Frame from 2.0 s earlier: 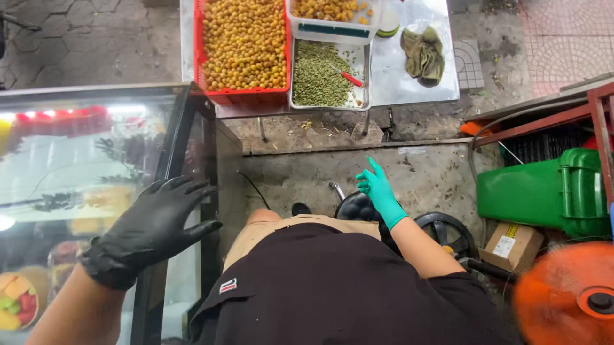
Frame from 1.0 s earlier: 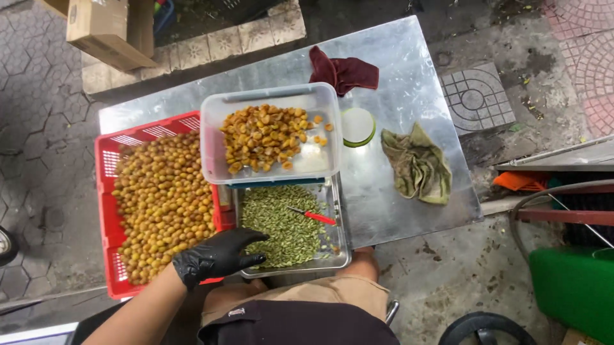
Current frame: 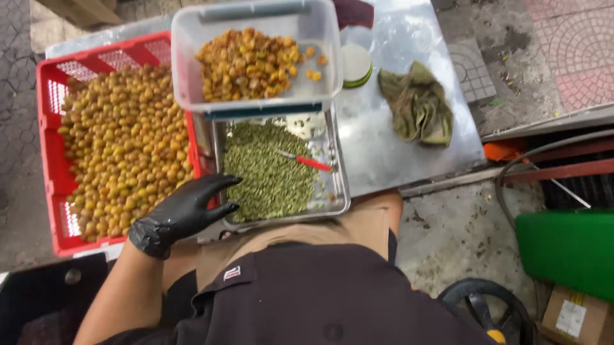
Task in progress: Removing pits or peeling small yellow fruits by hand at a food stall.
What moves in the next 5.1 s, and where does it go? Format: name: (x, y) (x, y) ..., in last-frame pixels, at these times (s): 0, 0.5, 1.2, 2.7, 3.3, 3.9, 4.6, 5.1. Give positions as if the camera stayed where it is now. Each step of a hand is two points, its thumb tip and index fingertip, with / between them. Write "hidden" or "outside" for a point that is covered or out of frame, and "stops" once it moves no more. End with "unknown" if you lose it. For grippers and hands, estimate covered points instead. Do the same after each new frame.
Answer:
small red-handled knife: (307, 161) (307, 161) (328, 165) (324, 194) (288, 212) (281, 213) (289, 207) (285, 191)
small yellow fruit: hidden hidden hidden hidden (225, 202) (249, 201) (249, 189) (251, 189)
left hand: (233, 206)/(236, 179) (130, 283)/(121, 251) (98, 193)/(102, 183) (121, 216)/(116, 212) (218, 212)/(225, 189) (246, 211)/(247, 193) (247, 192)/(253, 186) (252, 194)/(249, 179)
right hand: (428, 215)/(425, 214) (334, 180)/(328, 164) (304, 186)/(299, 163) (304, 215)/(295, 199) (259, 237)/(248, 210) (255, 226)/(250, 194) (269, 220)/(267, 190) (271, 216)/(271, 187)

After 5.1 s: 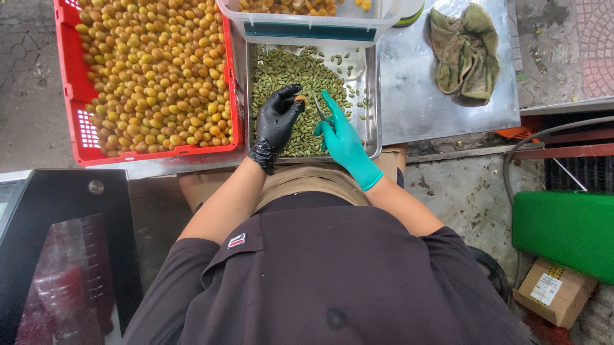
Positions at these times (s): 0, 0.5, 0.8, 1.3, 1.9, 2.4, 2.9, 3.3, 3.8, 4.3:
small red-handled knife: (322, 115) (312, 117) (330, 112) (357, 139) (344, 148) (349, 144) (353, 142) (301, 134) (306, 126) (320, 119)
small yellow fruit: hidden hidden hidden hidden hidden hidden hidden (268, 85) (292, 94) (287, 90)
left hand: (301, 103)/(298, 88) (297, 100)/(297, 89) (294, 92)/(295, 86) (197, 17)/(205, 10) (169, 112)/(170, 107) (196, 65)/(197, 62) (194, 66)/(192, 58) (258, 89)/(267, 77) (285, 97)/(292, 88) (285, 93)/(292, 90)
right hand: (323, 124)/(325, 93) (314, 124)/(318, 91) (327, 121)/(333, 93) (354, 126)/(357, 96) (337, 129)/(333, 101) (343, 131)/(339, 105) (348, 131)/(343, 107) (300, 128)/(288, 94) (302, 113)/(295, 85) (315, 117)/(314, 82)

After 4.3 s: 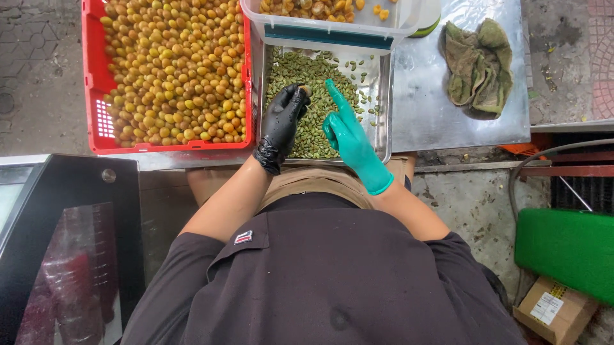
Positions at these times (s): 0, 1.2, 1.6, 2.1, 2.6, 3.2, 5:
small red-handled knife: (336, 120) (327, 110) (330, 126) (366, 139) (376, 136) (365, 135) (358, 120)
left hand: (302, 93)/(308, 90) (308, 99)/(304, 84) (289, 25)/(296, 15) (229, 84)/(219, 53) (213, 67)/(212, 60) (226, 46)/(232, 34) (319, 67)/(318, 60)
right hand: (331, 118)/(331, 83) (328, 121)/(335, 84) (335, 140)/(335, 112) (362, 131)/(363, 106) (376, 133)/(376, 106) (358, 126)/(352, 105) (350, 111)/(347, 80)

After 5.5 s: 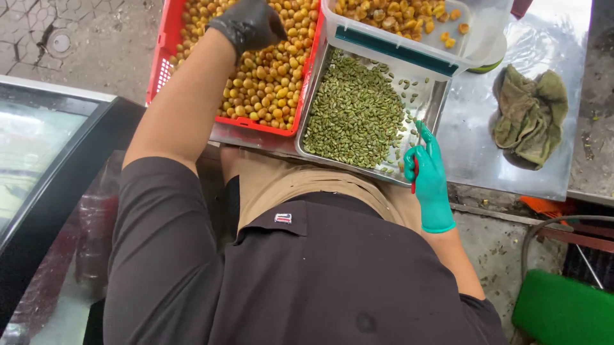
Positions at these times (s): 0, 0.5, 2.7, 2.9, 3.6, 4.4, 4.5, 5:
small red-handled knife: (416, 161) (397, 159) (395, 149) (403, 150) (392, 159) (399, 160) stops
small yellow fruit: hidden hidden hidden hidden (307, 75) (376, 73) (380, 72) (384, 84)
left hand: (283, 30)/(286, 27) (260, 81)/(263, 73) unknown
right hand: (417, 148)/(417, 124) (393, 150)/(394, 126) (399, 137)/(402, 110) (407, 140)/(410, 114) (393, 147)/(394, 121) (404, 146)/(401, 120) stops

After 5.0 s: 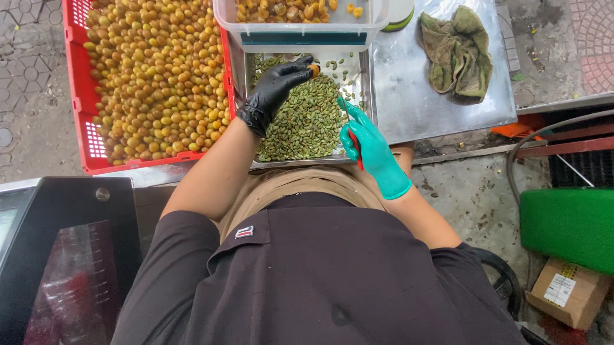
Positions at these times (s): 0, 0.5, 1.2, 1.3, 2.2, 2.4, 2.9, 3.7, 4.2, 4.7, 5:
small red-handled knife: (353, 136) (368, 141) (339, 146) (337, 144) (358, 141) (353, 141) (324, 147) (311, 133) (317, 132) (318, 128) (315, 115)
small yellow fruit: hidden hidden (212, 76) (242, 76) hidden hidden hidden hidden hidden hidden hidden
small yellow fruit: hidden hidden hidden hidden hidden hidden (213, 80) (290, 106) (285, 103) (284, 106) (282, 108)
left hand: (308, 70)/(311, 60) (165, 48)/(161, 48) (214, 79)/(215, 73) (242, 79)/(246, 73) unknown
right hand: (349, 125)/(339, 102) (367, 129)/(355, 111) (336, 133)/(323, 117) (333, 131)/(320, 114) (355, 130)/(345, 105) (351, 129)/(340, 108) (320, 136)/(305, 109) (306, 123)/(294, 101) (316, 125)/(312, 91) (306, 127)/(306, 89) (317, 124)/(320, 87)

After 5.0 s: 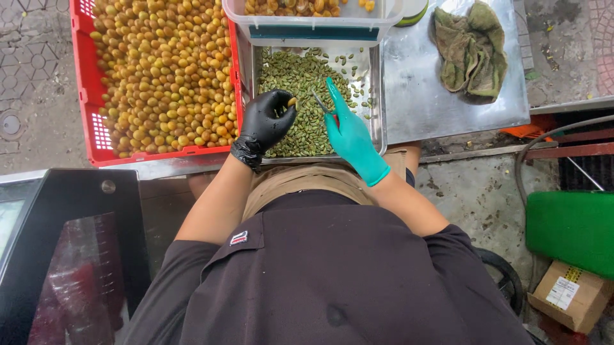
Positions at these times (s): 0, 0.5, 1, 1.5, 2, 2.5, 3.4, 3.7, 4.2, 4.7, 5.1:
small red-handled knife: (324, 109) (322, 112) (343, 113) (335, 123) (316, 122) (328, 125) (328, 91) (335, 101) (344, 126) (318, 130) (323, 125)
small yellow fruit: hidden hidden hidden hidden (266, 72) (290, 76) (305, 80) (308, 19) hidden hidden hidden
small yellow fruit: hidden hidden hidden hidden hidden hidden hidden hidden hidden (248, 59) (303, 79)
left hand: (294, 107)/(291, 100) (298, 95)/(293, 89) unknown
right hand: (326, 118)/(331, 81) (326, 121)/(331, 84) (345, 123)/(352, 87) (337, 131)/(341, 96) (319, 130)/(316, 95) (328, 130)/(326, 98) (331, 105)/(339, 70) (337, 116)/(347, 79) (339, 125)/(345, 91) (320, 128)/(314, 96) (321, 111)/(315, 74)

